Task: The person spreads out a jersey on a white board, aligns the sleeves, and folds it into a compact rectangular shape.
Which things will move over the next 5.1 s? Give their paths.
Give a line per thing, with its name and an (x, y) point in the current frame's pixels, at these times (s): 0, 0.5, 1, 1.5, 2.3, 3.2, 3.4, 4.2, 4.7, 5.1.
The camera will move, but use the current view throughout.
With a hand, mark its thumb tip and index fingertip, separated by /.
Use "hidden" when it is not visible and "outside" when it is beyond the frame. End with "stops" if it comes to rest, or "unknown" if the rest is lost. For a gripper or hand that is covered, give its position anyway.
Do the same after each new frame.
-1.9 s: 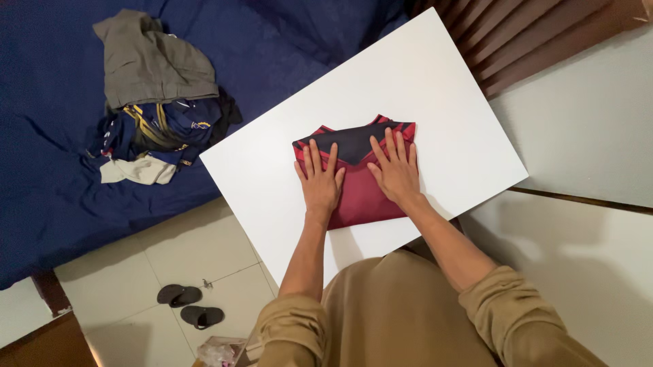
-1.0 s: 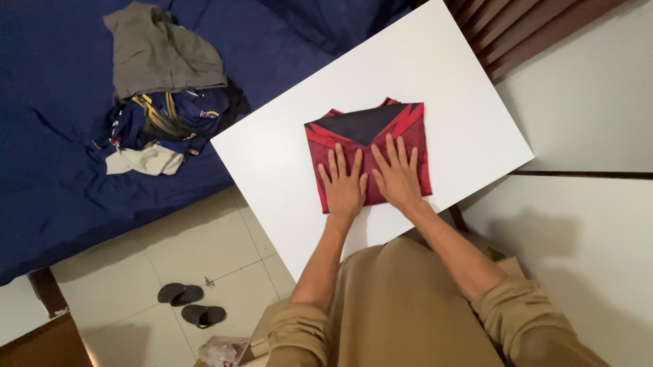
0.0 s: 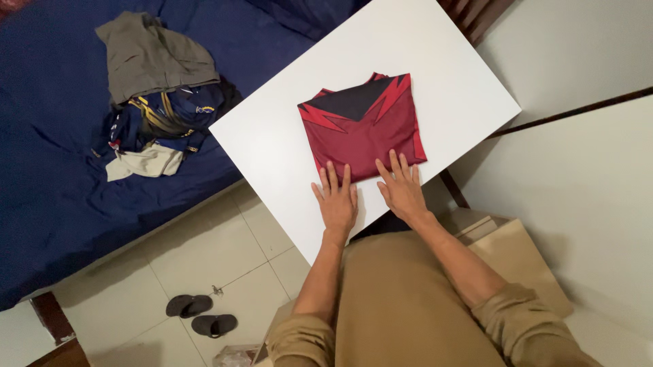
maroon and black jersey: (363, 128) (363, 137) (369, 150) (371, 161) (385, 164) (397, 146) (394, 153) (366, 143) (328, 148) (329, 162)
left hand: (354, 186)/(347, 165) (327, 191)/(311, 181) (336, 210)/(331, 201) (341, 222)/(336, 217) (412, 213)/(407, 179) (397, 145)/(393, 137) (380, 146)/(382, 137) (300, 154)/(304, 137) (284, 189)/(284, 171) (292, 216)/(296, 202)
right hand: (378, 184)/(378, 160) (418, 166)/(426, 150) (438, 170)/(438, 155) (434, 172)/(437, 165) (446, 174)/(453, 173) (453, 153)/(441, 146) (452, 183)/(439, 145) (431, 119)/(398, 119) (392, 159)/(358, 155) (384, 212)/(357, 201)

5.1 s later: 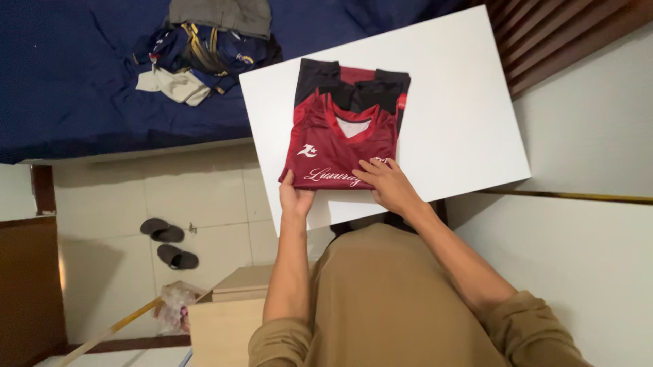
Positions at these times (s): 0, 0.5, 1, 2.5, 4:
left hand: (290, 170)/(298, 160) (280, 182)/(273, 169) (308, 182)/(301, 173) (315, 136)/(314, 139) (304, 82)/(303, 75)
right hand: (377, 190)/(356, 170) (362, 210)/(358, 186) (373, 188)/(372, 168) (399, 134)/(404, 130) (393, 84)/(394, 81)

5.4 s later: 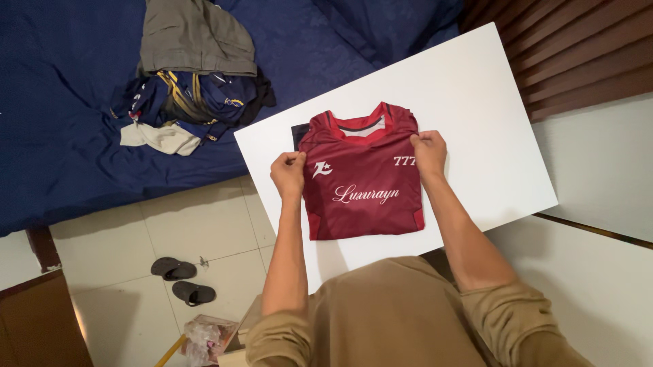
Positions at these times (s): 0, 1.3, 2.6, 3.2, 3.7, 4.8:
maroon and black jersey: (361, 174) (358, 173) (357, 171) (361, 172) (360, 176) (370, 196)
left hand: (301, 154)/(299, 157) (295, 145)/(298, 154) (291, 161)/(295, 167) (299, 175)/(297, 176) (304, 197)/(297, 197) (328, 250)/(324, 245)
right hand: (413, 137)/(417, 139) (410, 130)/(410, 132) (418, 144)/(422, 144) (419, 172)/(425, 169) (418, 190)/(423, 188) (439, 225)/(443, 217)

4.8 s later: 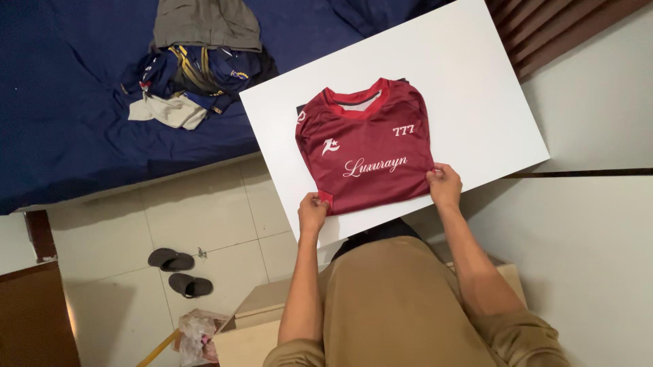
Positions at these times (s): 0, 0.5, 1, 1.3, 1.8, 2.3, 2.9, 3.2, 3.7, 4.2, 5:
maroon and black jersey: (365, 149) (363, 158) (356, 157) (357, 152) (348, 132) (350, 133) (355, 144) (353, 140) (354, 144) (345, 117) (351, 131)
left hand: (326, 201)/(322, 198) (313, 184)/(301, 175) (305, 150)/(287, 140) (300, 137)/(298, 137) (299, 117)/(290, 109) (305, 138)/(290, 111) (303, 137)/(286, 122) (303, 143)/(277, 131) (313, 162)/(293, 147) (298, 135)/(271, 117) (308, 166)/(285, 155)
right hand: (430, 174)/(434, 167) (423, 160)/(428, 149) (393, 125)/(405, 99) (400, 109)/(403, 105) (390, 96)/(394, 79) (385, 111)/(385, 75) (392, 93)/(388, 87) (392, 100)/(394, 80) (396, 130)/(403, 113) (397, 93)/(391, 90) (408, 121)/(403, 119)

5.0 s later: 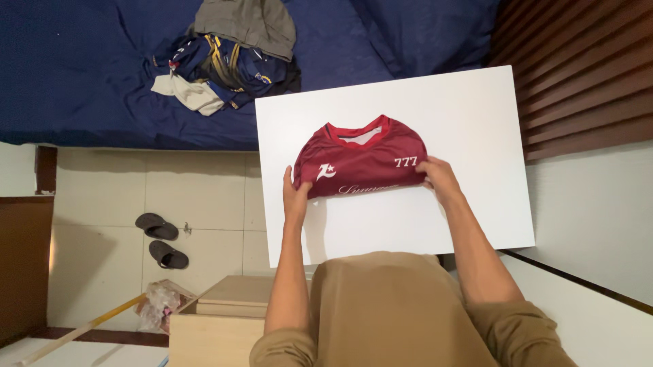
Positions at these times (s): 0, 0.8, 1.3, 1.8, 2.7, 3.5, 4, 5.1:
maroon and black jersey: (360, 160) (361, 169) (365, 161) (353, 123) (342, 166) (357, 178) (347, 184) (376, 178)
left hand: (309, 182)/(291, 165) (322, 177)/(303, 154) (312, 160)/(293, 134) (294, 141)/(272, 126) (300, 208)/(291, 202) (340, 212)/(332, 194) (333, 211)/(326, 200) (340, 218)/(329, 208)
right hand: (418, 167)/(413, 162) (410, 162)/(414, 153) (416, 136)/(417, 122) (405, 157)/(408, 145) (368, 190)/(363, 168) (372, 210)/(390, 183) (417, 159)/(418, 146) (452, 195)/(460, 160)

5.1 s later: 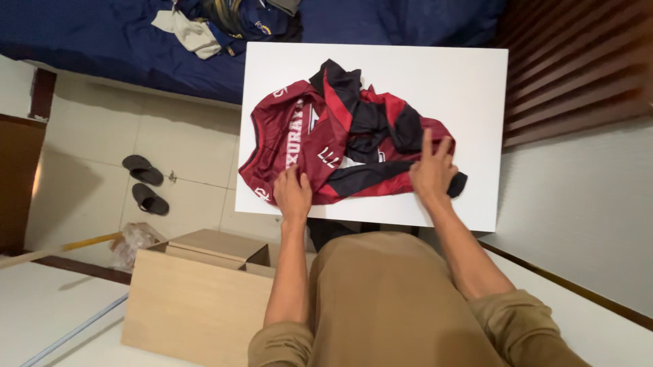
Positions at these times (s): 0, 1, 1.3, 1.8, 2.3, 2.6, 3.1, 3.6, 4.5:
maroon and black jersey: (345, 140) (339, 125) (344, 116) (341, 127) (331, 150) (339, 150) (341, 154) (350, 156) (362, 174)
left hand: (304, 174)/(295, 164) (324, 166)/(311, 137) (313, 137)/(311, 127) (280, 182)/(279, 179) (293, 212)/(283, 193) (320, 212)/(315, 196) (336, 211)/(333, 196) (329, 209)/(322, 190) (328, 272)/(323, 261)
right hand: (417, 166)/(429, 131) (365, 171)/(368, 137) (389, 147)/(383, 132) (403, 179)/(399, 167) (392, 220)/(394, 207) (419, 208)/(421, 191) (445, 211)/(444, 194) (426, 211)/(431, 190) (327, 226)/(323, 215)

